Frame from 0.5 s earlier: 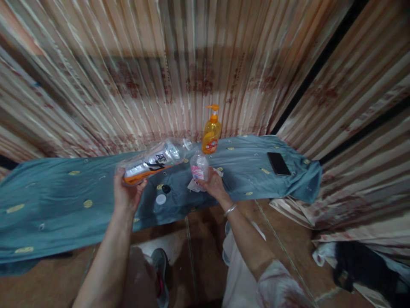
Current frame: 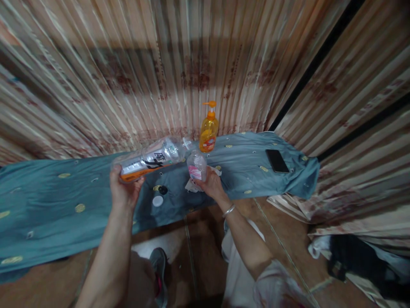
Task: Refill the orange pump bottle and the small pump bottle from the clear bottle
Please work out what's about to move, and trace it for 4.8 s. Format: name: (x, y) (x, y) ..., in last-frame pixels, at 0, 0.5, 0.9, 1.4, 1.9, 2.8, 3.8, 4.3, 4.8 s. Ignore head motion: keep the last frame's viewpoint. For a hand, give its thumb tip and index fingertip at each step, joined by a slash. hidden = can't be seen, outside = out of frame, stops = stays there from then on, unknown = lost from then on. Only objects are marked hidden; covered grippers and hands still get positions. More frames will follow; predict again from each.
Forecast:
large clear bottle with silver and orange label: (150, 159) (146, 164) (144, 166) (145, 164) (144, 165) (142, 165) (138, 167) stops
left hand: (122, 164)/(127, 162) (118, 168)/(123, 166) (115, 170)/(120, 168) (117, 169)/(122, 169) (115, 169)/(120, 170) (110, 170)/(115, 167) (102, 172)/(109, 167) (104, 172)/(110, 164) (104, 171)/(110, 162)

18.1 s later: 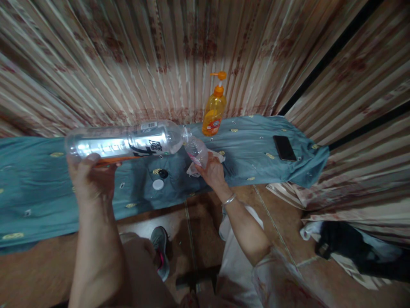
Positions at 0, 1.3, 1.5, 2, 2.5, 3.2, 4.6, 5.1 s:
left hand: (106, 159)/(73, 128) (107, 158)/(75, 127) (107, 158)/(73, 125) (105, 159)/(73, 125) (103, 159)/(73, 126) (105, 159)/(70, 125) (103, 157)/(77, 138) (102, 156)/(84, 150)

